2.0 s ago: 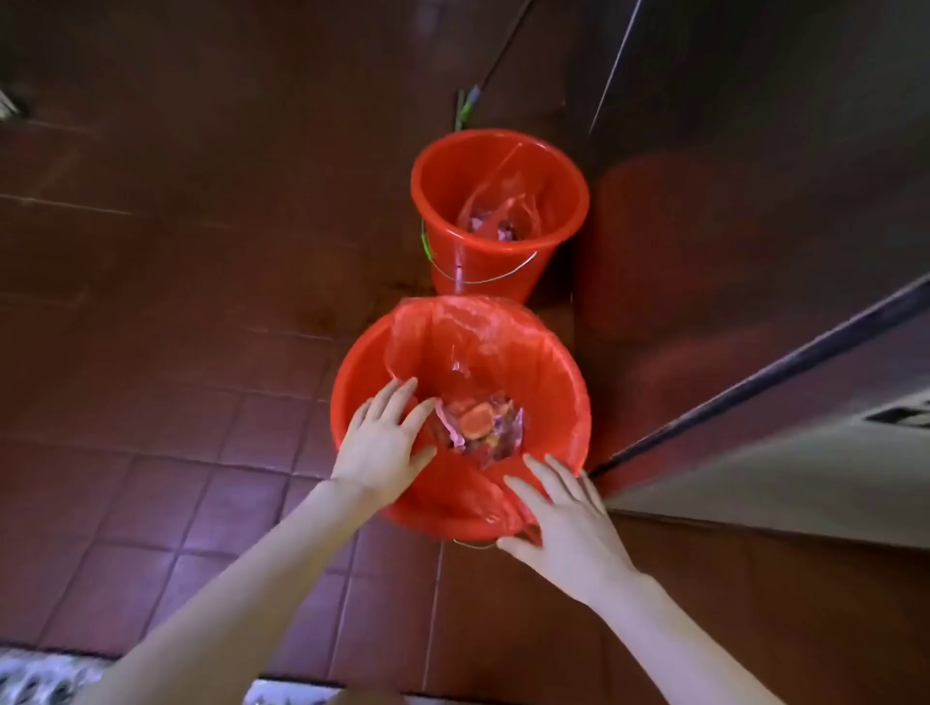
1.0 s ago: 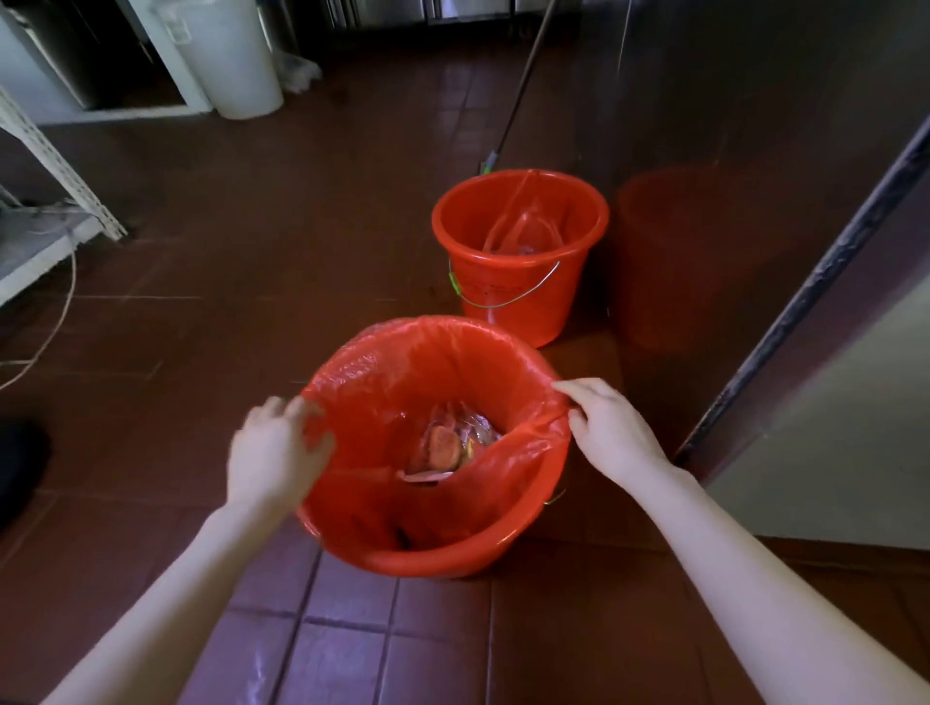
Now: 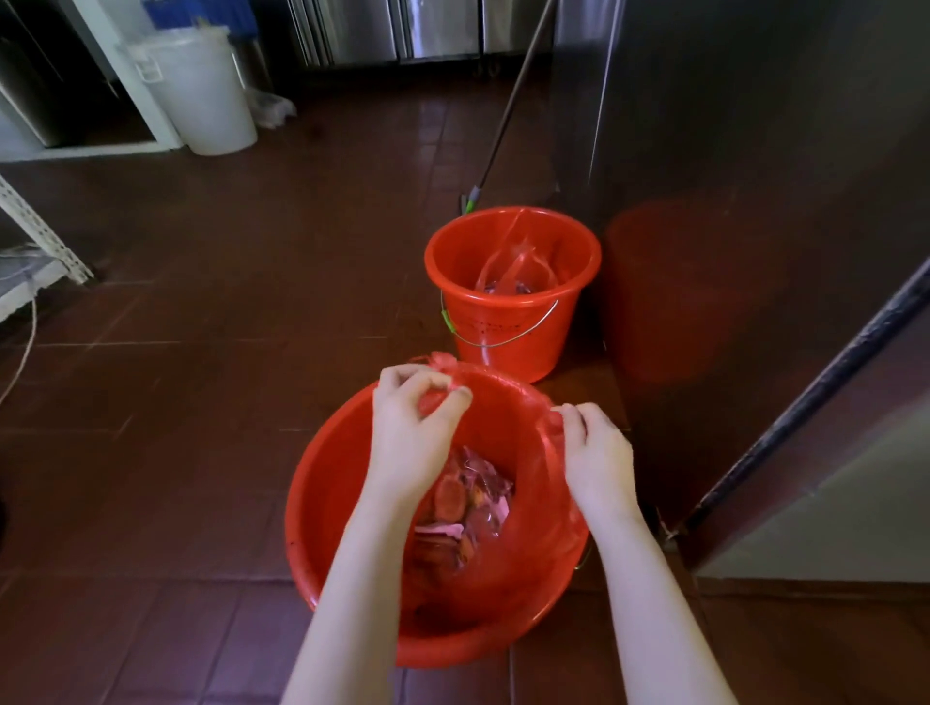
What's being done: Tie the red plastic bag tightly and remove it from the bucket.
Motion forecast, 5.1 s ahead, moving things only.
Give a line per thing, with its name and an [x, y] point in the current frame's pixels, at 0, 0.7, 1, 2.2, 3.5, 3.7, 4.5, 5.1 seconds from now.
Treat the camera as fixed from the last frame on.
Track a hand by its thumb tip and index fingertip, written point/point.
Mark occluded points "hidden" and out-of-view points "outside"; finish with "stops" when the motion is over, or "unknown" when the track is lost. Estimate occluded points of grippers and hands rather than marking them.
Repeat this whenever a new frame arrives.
red plastic bag of mixed scraps: [480, 494] [490, 507] [490, 510] [471, 513] [457, 520] [452, 523] stops
left hand: [464, 391]/[462, 396] [499, 421]/[532, 430] [509, 451]/[497, 426] [473, 453]/[465, 463] [437, 418]/[430, 440] [385, 435]/[374, 455] [464, 517]/[438, 483] [424, 468]/[416, 429]
right hand: [572, 409]/[560, 417] [520, 382]/[507, 407] [506, 386]/[492, 407] [500, 403]/[487, 409] [471, 422]/[463, 420] [525, 418]/[510, 412] [514, 396]/[506, 402] [451, 480]/[452, 455]

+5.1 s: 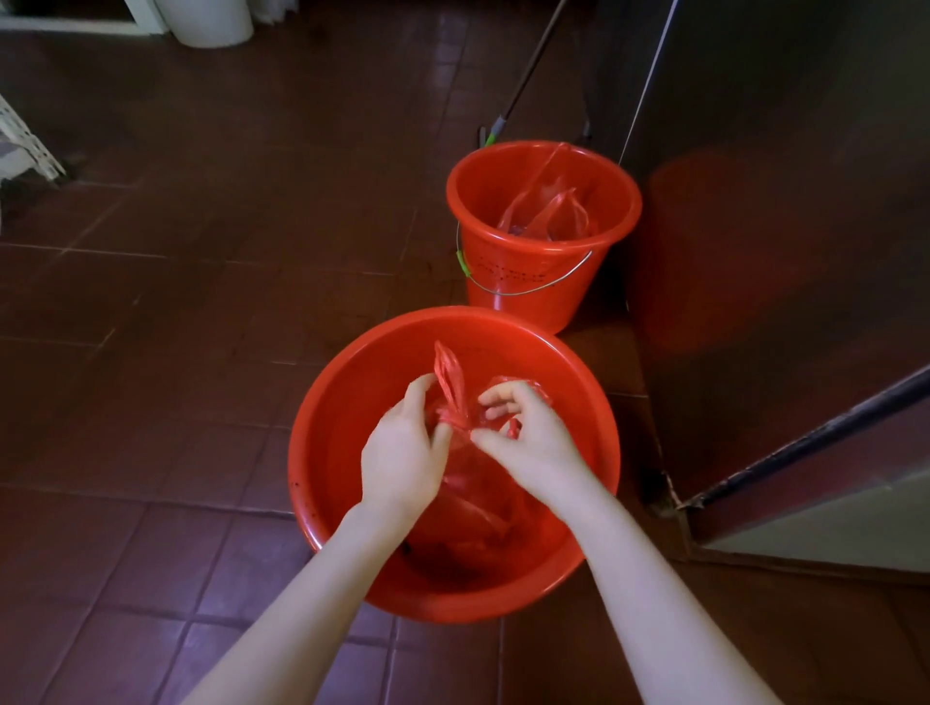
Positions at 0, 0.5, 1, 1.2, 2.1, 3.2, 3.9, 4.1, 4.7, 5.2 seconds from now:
red plastic bucket with white label: [455, 464] [455, 464] [455, 464] [455, 464] [455, 464] [442, 417] [346, 292] [337, 277] [330, 266] [325, 278]
red bucket with green-grip wire handle: [541, 227] [541, 227] [541, 227] [541, 227] [541, 227] [541, 227] [541, 227] [534, 223] [539, 251] [551, 313]
red plastic bag of mixed scraps: [468, 480] [456, 484] [457, 489] [463, 483] [463, 486] [362, 272] stops
left hand: [444, 418]/[437, 375] [385, 339]/[407, 371] [451, 419]/[457, 402] [439, 374]/[439, 395] [420, 472]/[421, 447] [489, 554]/[498, 520] [422, 327]/[422, 309] [411, 304]/[413, 288] [405, 290]/[408, 277] [493, 369]/[496, 342]
right hand: [474, 434]/[477, 407] [467, 429]/[478, 413] [475, 437]/[490, 425] [479, 435]/[491, 407] [490, 437]/[502, 447] [553, 487]/[541, 458] [524, 279]/[530, 244] [513, 255]/[518, 218] [530, 288]/[521, 269] [583, 387]/[557, 365]

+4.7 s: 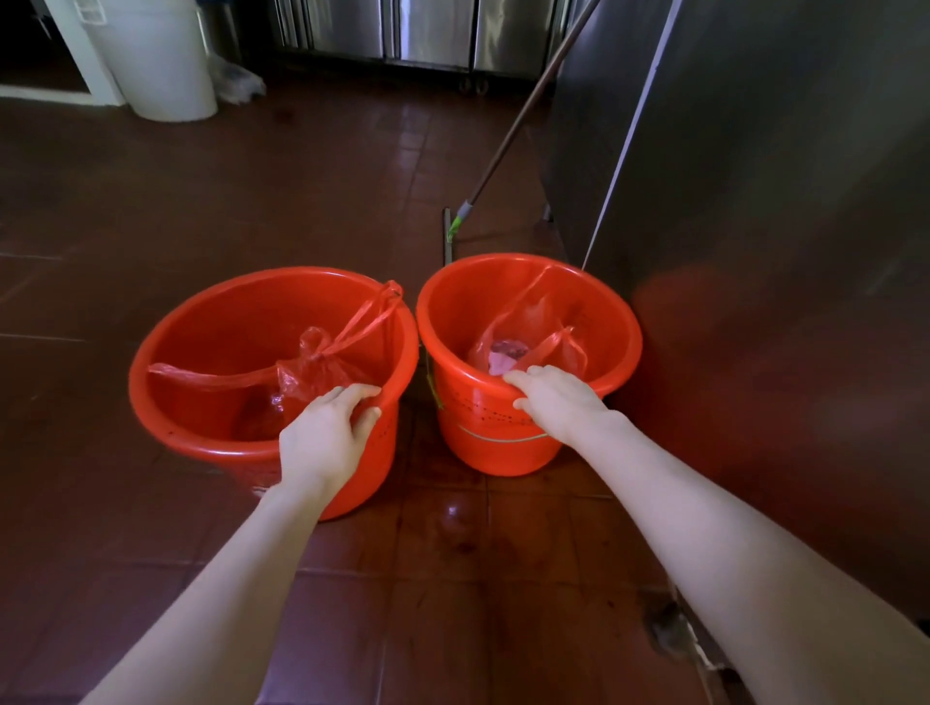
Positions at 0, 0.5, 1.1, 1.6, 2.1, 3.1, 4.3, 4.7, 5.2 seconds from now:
red bucket with green-grip wire handle: [525, 355] [550, 436] [508, 610] [502, 643] stops
red plastic bag with pink scraps: [527, 340] [527, 340] [527, 340] [502, 643] [497, 675] [496, 683] [477, 672] [475, 666] [503, 684]
left hand: [373, 406]/[376, 389] [484, 511]/[484, 472] outside [468, 535]/[471, 542] [491, 612]/[524, 629] [486, 650]/[493, 664] [474, 603]/[458, 648] [410, 581]/[388, 610] [457, 567]/[397, 576]
right hand: [517, 397]/[504, 374] [593, 532]/[559, 501] [690, 645]/[636, 603] [595, 569]/[576, 582] [540, 614]/[528, 603] [532, 622]/[533, 623] [506, 615]/[498, 619] [563, 591]/[552, 592] [533, 524]/[558, 519]

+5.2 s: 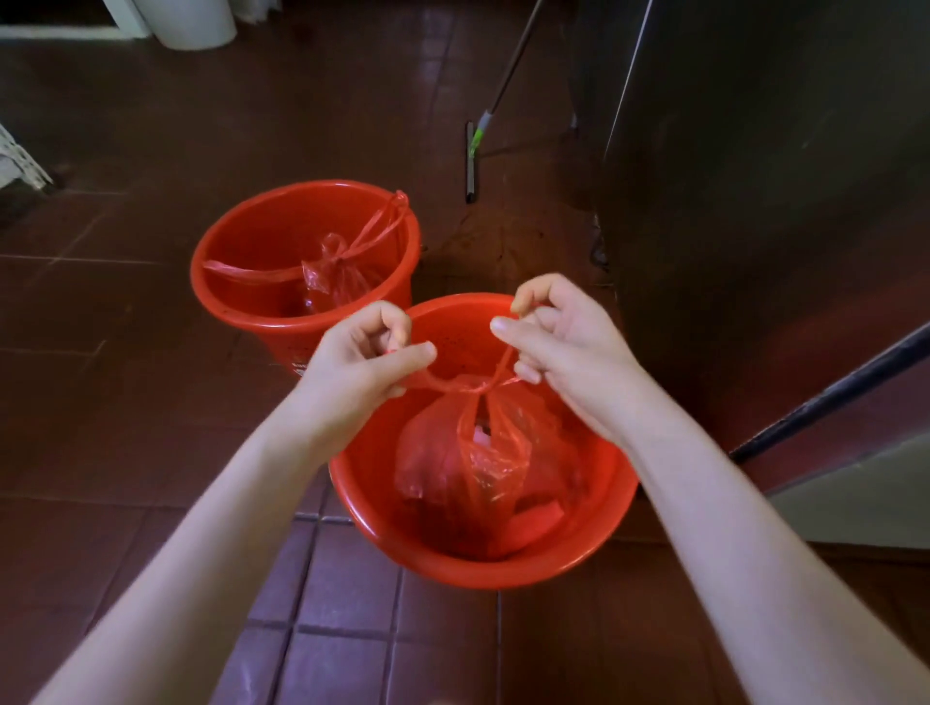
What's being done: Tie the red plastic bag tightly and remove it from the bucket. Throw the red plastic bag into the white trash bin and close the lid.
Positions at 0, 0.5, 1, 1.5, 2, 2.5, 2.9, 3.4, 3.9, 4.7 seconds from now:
red plastic bucket with white label: [307, 270] [307, 270] [307, 270] [307, 270] [307, 270] [291, 318] [268, 367] stops
red plastic bag of mixed scraps: [337, 275] [337, 275] [337, 275] [337, 275] [337, 275] [337, 275] [306, 400] [263, 357] hidden hidden
red plastic bag with pink scraps: [487, 465] [492, 484] [467, 488] [470, 485] [520, 413] [511, 421] [511, 420] [531, 355] hidden hidden
left hand: [439, 354]/[397, 354] [373, 419]/[330, 421] [387, 448]/[377, 425] [342, 479]/[352, 431] [368, 366]/[365, 332] [334, 381]/[327, 369] [314, 368]/[296, 325] [185, 299]/[200, 285] unknown
right hand: [492, 327]/[509, 322] [560, 418]/[578, 418] [469, 496]/[464, 428] [497, 441]/[483, 435] [531, 372]/[540, 363] [513, 359]/[525, 349] [514, 377]/[528, 366] [537, 298]/[554, 295] unknown

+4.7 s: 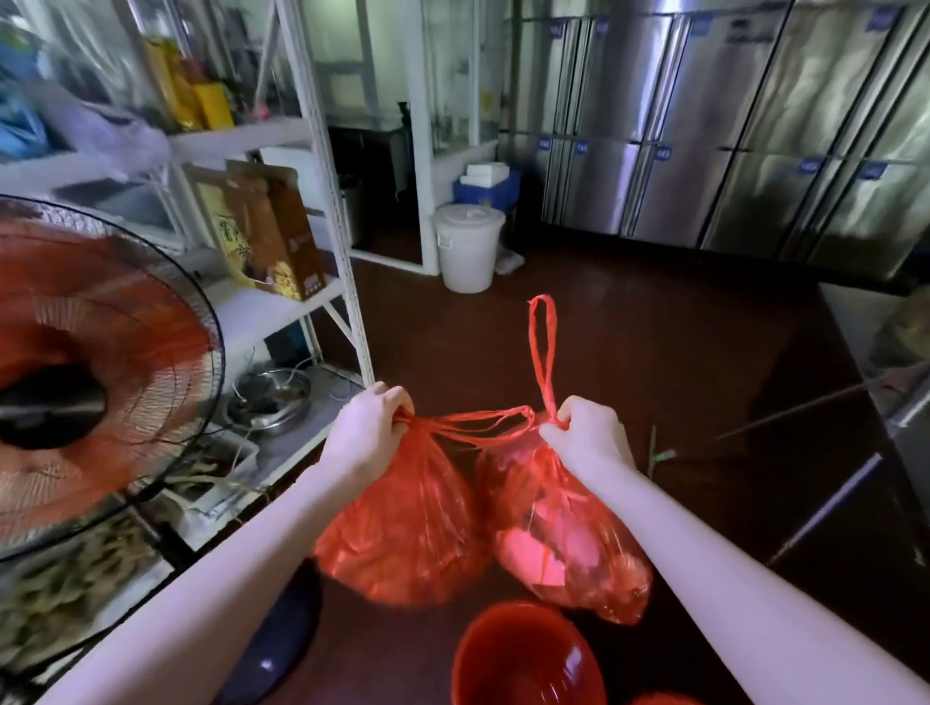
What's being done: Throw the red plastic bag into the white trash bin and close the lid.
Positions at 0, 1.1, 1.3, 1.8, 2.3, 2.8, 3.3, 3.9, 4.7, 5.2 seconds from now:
red plastic bag of mixed scraps: [400, 516] [455, 270] [461, 242] [491, 212] [510, 204] [524, 204] [524, 223] [515, 267] [515, 264] [511, 271]
red plastic bag with pink scraps: [559, 526] [547, 342] [542, 310] [549, 266] [562, 253] [557, 251] [551, 258] [540, 298] [538, 294] [546, 293]
left hand: [399, 423]/[407, 412] [455, 228]/[460, 225] [463, 206]/[467, 203] [491, 179]/[494, 176] [512, 173]/[515, 172] [523, 176]/[526, 174] [522, 193]/[524, 192] [518, 238]/[515, 237] [519, 229]/[516, 229] [485, 208]/[481, 207]
right hand: [543, 423]/[559, 431] [517, 227]/[523, 229] [523, 206]/[529, 207] [539, 170]/[542, 172] [550, 166]/[555, 166] [552, 170]/[556, 171] [546, 185]/[549, 181] [536, 231]/[539, 233] [528, 226]/[528, 228] [496, 200]/[493, 201]

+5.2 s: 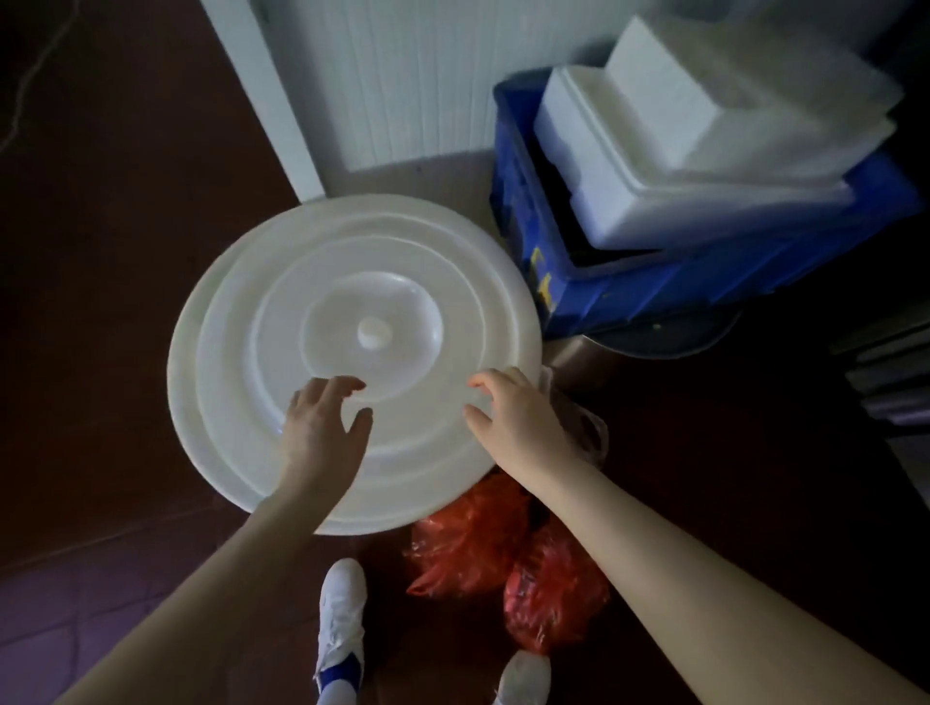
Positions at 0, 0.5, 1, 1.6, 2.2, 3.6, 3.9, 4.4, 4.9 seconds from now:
round white trash bin lid: [363, 349] [364, 348] [335, 368] [3, 551] [82, 629] [204, 554] stops
left hand: [364, 413]/[359, 388] [314, 384]/[324, 353] [255, 411]/[265, 384] outside outside [194, 675]/[221, 626] [369, 655]/[387, 611] [462, 591]/[466, 549] [475, 539]/[485, 507]
right hand: [467, 406]/[470, 379] [361, 339]/[360, 314] [327, 353]/[322, 337] outside [29, 643]/[20, 644] [309, 643]/[320, 616] [509, 668]/[518, 631] [581, 627]/[598, 594] [538, 575]/[564, 554]

